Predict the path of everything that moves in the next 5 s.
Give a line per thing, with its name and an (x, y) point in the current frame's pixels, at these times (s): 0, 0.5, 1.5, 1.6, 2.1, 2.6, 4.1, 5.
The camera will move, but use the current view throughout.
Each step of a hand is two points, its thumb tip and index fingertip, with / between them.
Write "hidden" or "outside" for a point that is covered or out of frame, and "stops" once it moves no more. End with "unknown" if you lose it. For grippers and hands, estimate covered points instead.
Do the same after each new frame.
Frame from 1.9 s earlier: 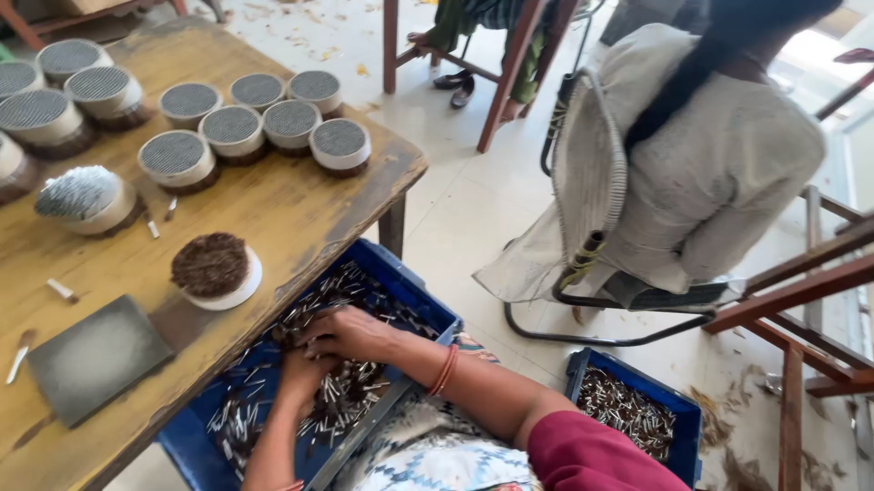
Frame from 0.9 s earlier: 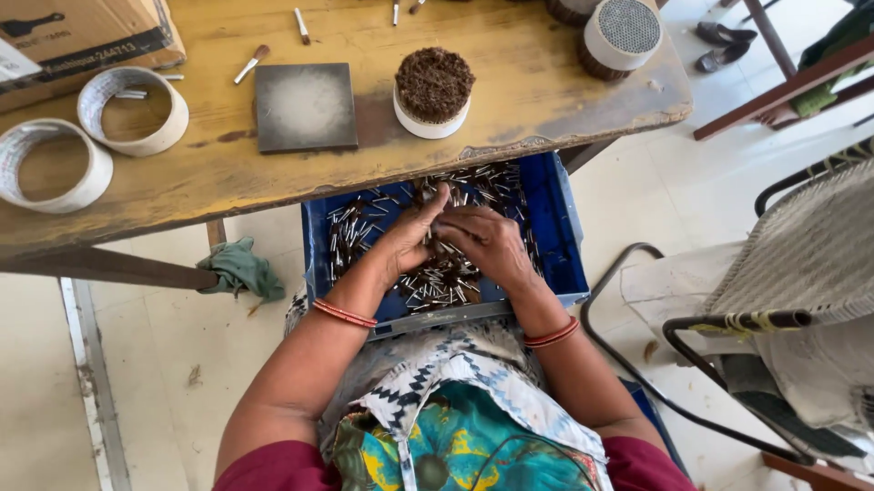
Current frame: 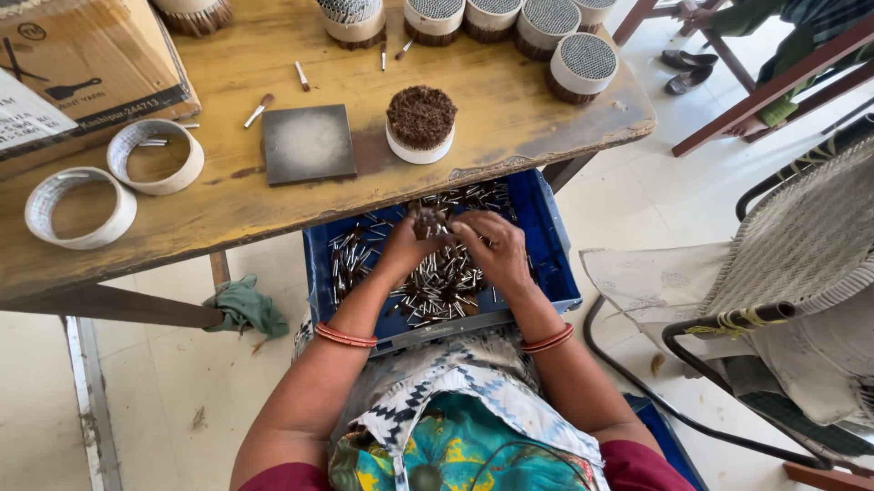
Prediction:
bunch of small brush heads with metal ferrules: (430, 224) (434, 242) (429, 239) (430, 240) (423, 236) (444, 226) (433, 233) (429, 233)
left hand: (453, 238)/(441, 219) (436, 213)/(448, 220) (450, 245)/(455, 230) (444, 238)/(447, 219) (418, 204)/(425, 207) (451, 247)/(445, 221) (436, 214)/(447, 215) (443, 221)/(446, 217)
right hand: (451, 232)/(448, 221) (455, 237)/(450, 227) (424, 271)/(423, 210) (426, 270)/(425, 205) (446, 250)/(436, 236) (453, 232)/(452, 207) (459, 235)/(454, 222) (447, 242)/(450, 226)

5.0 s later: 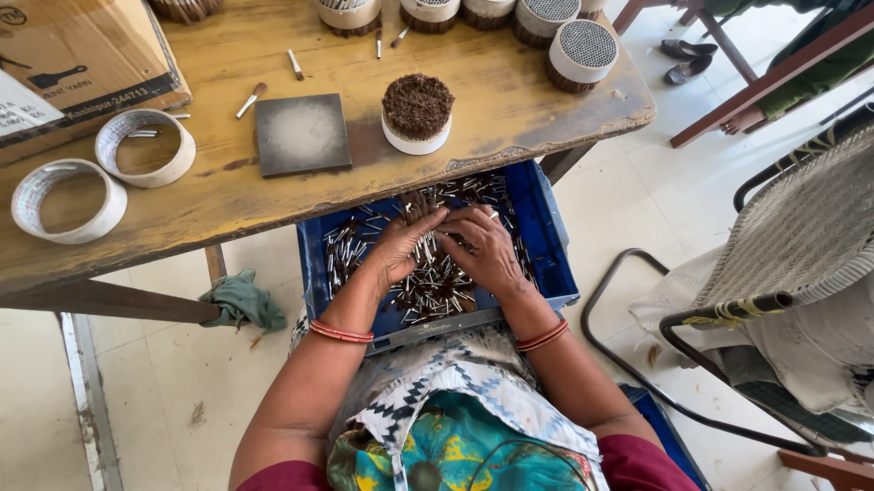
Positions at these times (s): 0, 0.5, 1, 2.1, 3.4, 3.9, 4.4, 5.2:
left hand: (439, 216)/(442, 212) (439, 228)/(441, 215) (451, 221)/(455, 223) (452, 225)/(441, 211) (447, 237)/(448, 227) (446, 213)/(443, 206) (448, 236)/(437, 214) (442, 206)/(454, 207)
right hand: (443, 237)/(447, 221) (438, 242)/(434, 220) (478, 207)/(473, 205) (454, 217)/(457, 194) (438, 240)/(435, 229) (453, 230)/(453, 218) (447, 232)/(445, 216) (477, 217)/(473, 205)

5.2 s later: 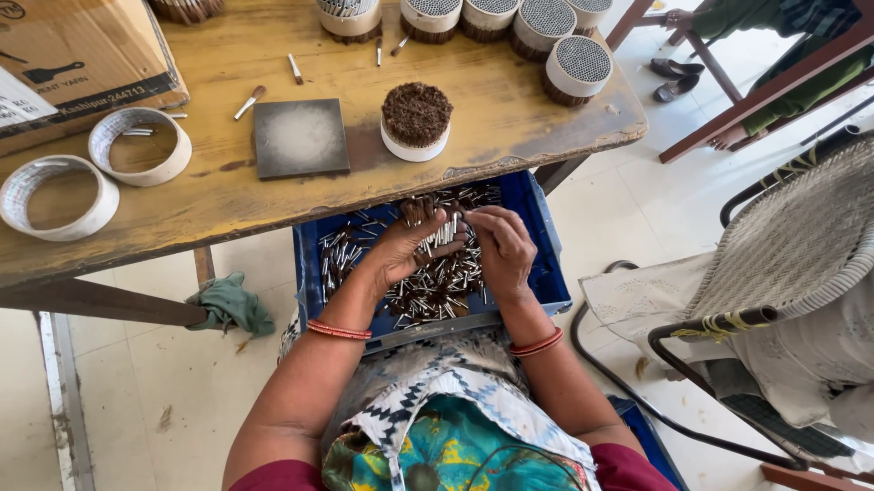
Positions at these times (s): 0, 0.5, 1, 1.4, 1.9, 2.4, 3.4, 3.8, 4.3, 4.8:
left hand: (442, 213)/(453, 214) (448, 235)/(448, 216) (449, 234)/(453, 220) (445, 241)/(443, 223) (458, 251)/(452, 185) (452, 250)/(453, 227) (445, 223)/(447, 216) (451, 227)/(450, 218) (441, 214)/(444, 209) (454, 230)/(465, 221)
right hand: (476, 224)/(472, 212) (447, 236)/(445, 222) (421, 264)/(439, 205) (431, 259)/(434, 222) (450, 225)/(447, 217) (445, 240)/(443, 224) (453, 234)/(456, 224) (463, 219)/(467, 202) (453, 233)/(455, 223) (467, 218)/(462, 216)

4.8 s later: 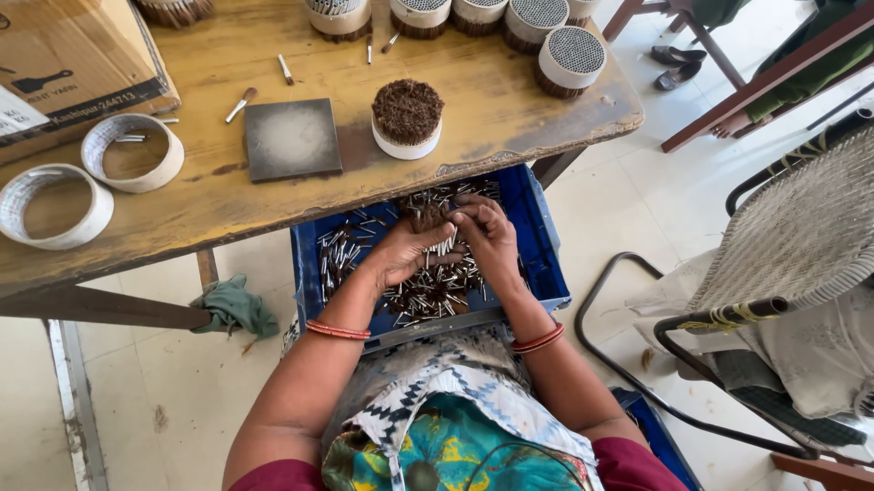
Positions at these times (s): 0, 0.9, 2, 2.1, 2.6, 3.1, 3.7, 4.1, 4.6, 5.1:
left hand: (449, 229)/(459, 219) (444, 232)/(447, 220) (434, 220)/(436, 211) (445, 237)/(450, 222) (451, 258)/(458, 245) (453, 246)/(446, 205) (444, 246)/(438, 210) (444, 252)/(442, 225) (445, 249)/(441, 228) (442, 228)/(442, 219)
right hand: (461, 217)/(456, 214) (418, 265)/(427, 209) (421, 272)/(416, 215) (422, 271)/(420, 211) (426, 273)/(417, 214) (443, 233)/(439, 218) (441, 238)/(436, 218) (439, 241)/(435, 223) (439, 245)/(434, 226) (449, 239)/(443, 226)

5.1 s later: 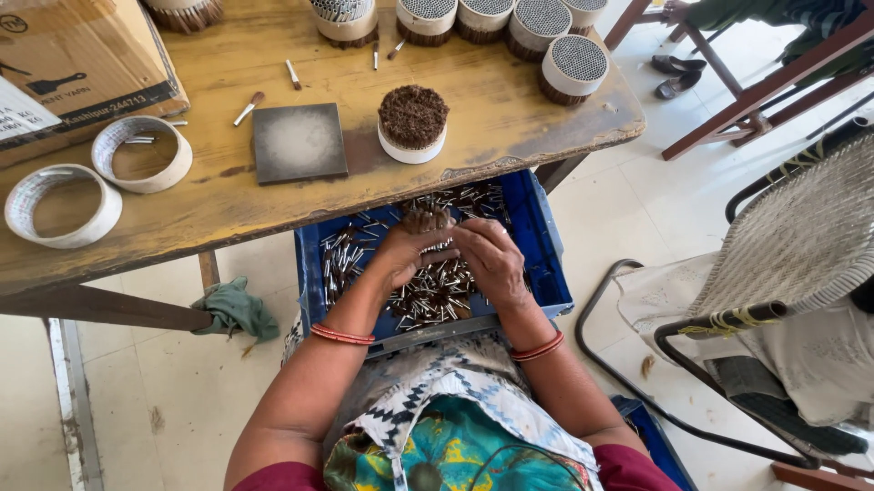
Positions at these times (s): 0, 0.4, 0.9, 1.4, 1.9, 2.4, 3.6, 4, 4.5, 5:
bunch of small brush heads with metal ferrules: (429, 226) (435, 225) (426, 223) (429, 235) (434, 239) (446, 224) (488, 121) stops
left hand: (448, 230)/(448, 221) (452, 233)/(448, 218) (446, 227)/(444, 216) (453, 257)/(458, 239) (457, 250)/(456, 231) (449, 244)/(443, 200) (516, 156)/(498, 57) (442, 145)/(377, 37) (448, 159)/(426, 67) (443, 154)/(431, 70)
right hand: (456, 241)/(450, 228) (453, 229)/(453, 210) (456, 239)/(456, 228) (431, 270)/(427, 213) (433, 268)/(423, 218) (449, 239)/(453, 213) (448, 228)/(445, 215) (444, 208)/(441, 199) (449, 134)/(434, 122) (458, 143)/(437, 123)

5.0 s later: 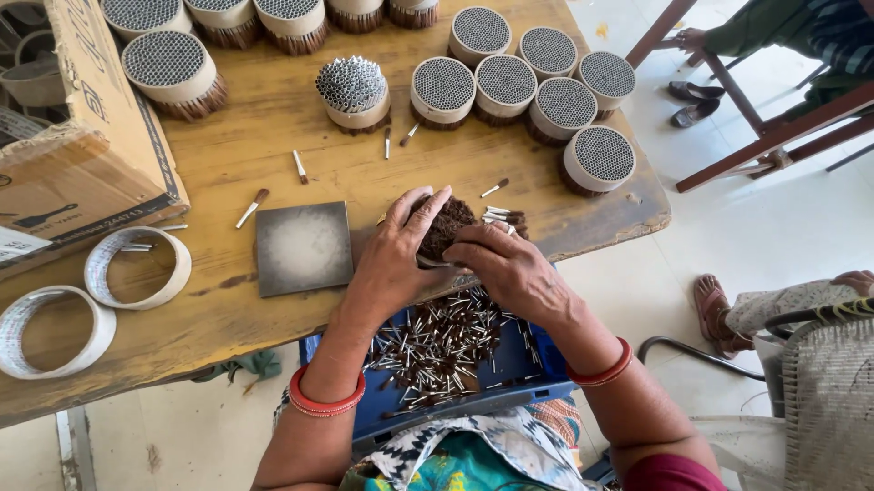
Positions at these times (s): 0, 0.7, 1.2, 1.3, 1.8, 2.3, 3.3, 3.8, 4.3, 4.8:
white ring packed with brown bristle brush heads: (441, 232) (442, 232) (444, 233) (441, 235) (442, 236) (433, 228) (426, 219) (434, 226) stops
left hand: (456, 272)/(446, 190) (467, 274)/(439, 180) (462, 276)/(437, 176) (465, 278)/(431, 175) (465, 283)/(429, 170) (465, 268)/(407, 165) (451, 254)/(399, 177) (458, 266)/(405, 176) (458, 256)/(397, 170) (462, 265)/(389, 165)
right hand: (473, 266)/(451, 251) (476, 265)/(450, 247) (478, 254)/(456, 247) (476, 251)/(458, 240) (471, 258)/(452, 246) (452, 256)/(429, 215) (467, 275)/(462, 216) (468, 233)/(460, 203) (440, 269)/(439, 196) (486, 244)/(483, 195)

